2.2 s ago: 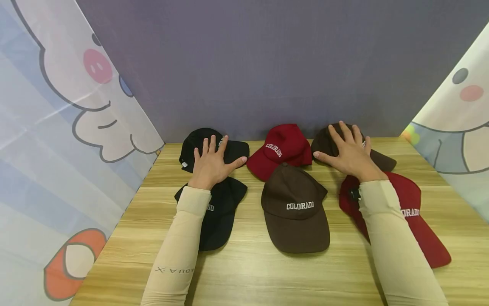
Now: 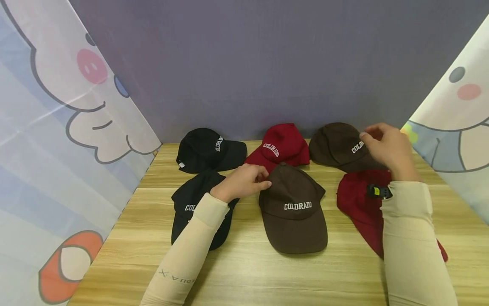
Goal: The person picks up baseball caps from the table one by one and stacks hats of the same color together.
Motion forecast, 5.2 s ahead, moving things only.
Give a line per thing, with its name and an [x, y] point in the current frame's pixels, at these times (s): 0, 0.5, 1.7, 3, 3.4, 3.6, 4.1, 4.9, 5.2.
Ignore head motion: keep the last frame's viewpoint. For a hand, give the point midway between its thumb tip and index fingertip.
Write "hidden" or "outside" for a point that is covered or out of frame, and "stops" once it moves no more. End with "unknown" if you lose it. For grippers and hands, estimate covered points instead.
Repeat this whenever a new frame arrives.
brown Colorado baseball cap: [345, 146] [345, 146] [345, 146] [347, 149] [347, 147] [348, 145] [351, 143] [356, 142] [356, 144]
right hand: [371, 130] [391, 129] [403, 156] [394, 162] [397, 155] [398, 152] [397, 146] [399, 141] [395, 141]

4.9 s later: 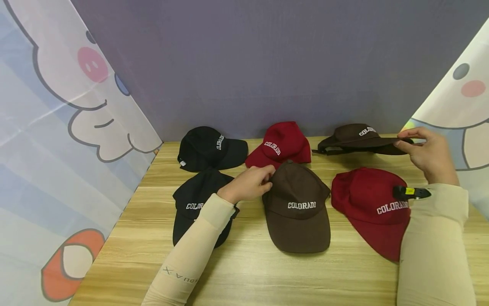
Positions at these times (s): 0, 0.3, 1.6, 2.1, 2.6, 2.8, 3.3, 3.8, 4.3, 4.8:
brown Colorado baseball cap: [359, 140] [359, 142] [361, 147] [360, 138] [360, 131] [357, 130] [350, 130] [342, 130] [335, 132] [328, 130]
right hand: [401, 139] [397, 139] [405, 132] [411, 116] [415, 104] [412, 102] [403, 101] [397, 102] [386, 103] [382, 104]

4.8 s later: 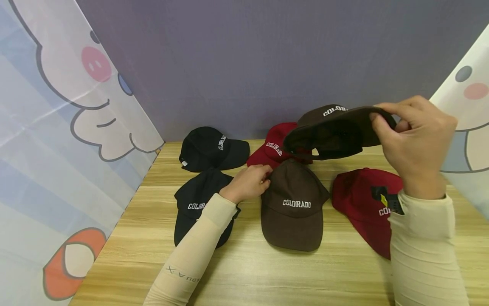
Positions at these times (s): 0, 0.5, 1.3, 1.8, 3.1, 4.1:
brown Colorado baseball cap: [331, 132] [325, 131] [316, 134] [310, 137] [307, 150] [296, 155]
left hand: [272, 180] [264, 185] stops
right hand: [385, 105] [378, 106] [358, 111] [346, 120] [335, 143] [318, 160]

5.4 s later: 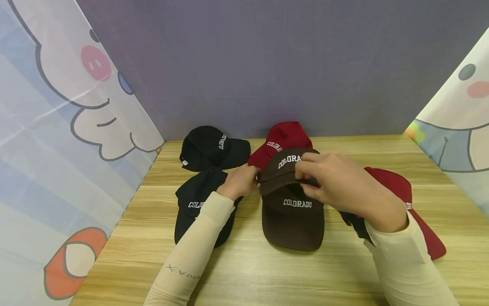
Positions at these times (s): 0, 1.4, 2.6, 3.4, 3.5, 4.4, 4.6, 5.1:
brown Colorado baseball cap: [289, 172] [290, 191] [291, 199] [290, 201] [290, 201] [291, 205] [288, 205] [283, 205]
brown Colorado baseball cap: [293, 212] [285, 240] hidden hidden hidden hidden hidden hidden
left hand: [258, 183] [278, 167] [287, 173] [290, 179] [290, 179] [289, 180] [288, 182] [282, 182]
right hand: [305, 187] [291, 230] [296, 247] [293, 236] [295, 229] [306, 187] [304, 188] [299, 189]

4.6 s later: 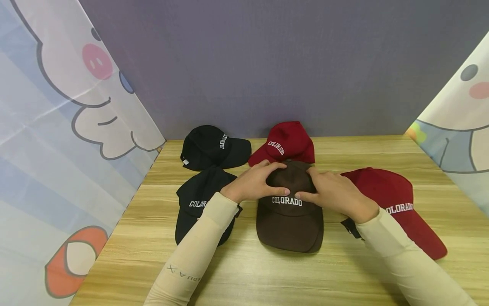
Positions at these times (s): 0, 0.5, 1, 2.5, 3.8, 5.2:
red Colorado baseball cap: [394, 207] [394, 207] [394, 207] [394, 207] [385, 213] [359, 207]
right hand: [305, 188] [300, 189] [297, 188] [344, 166] [390, 180] [369, 179]

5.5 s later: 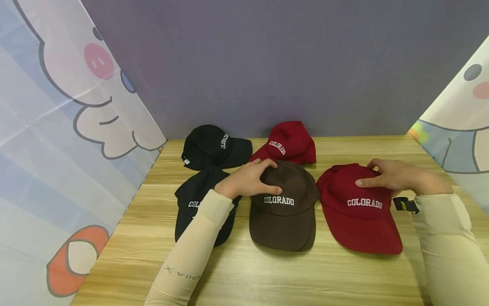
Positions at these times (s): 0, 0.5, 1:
left hand: [280, 182] [279, 182] [295, 185]

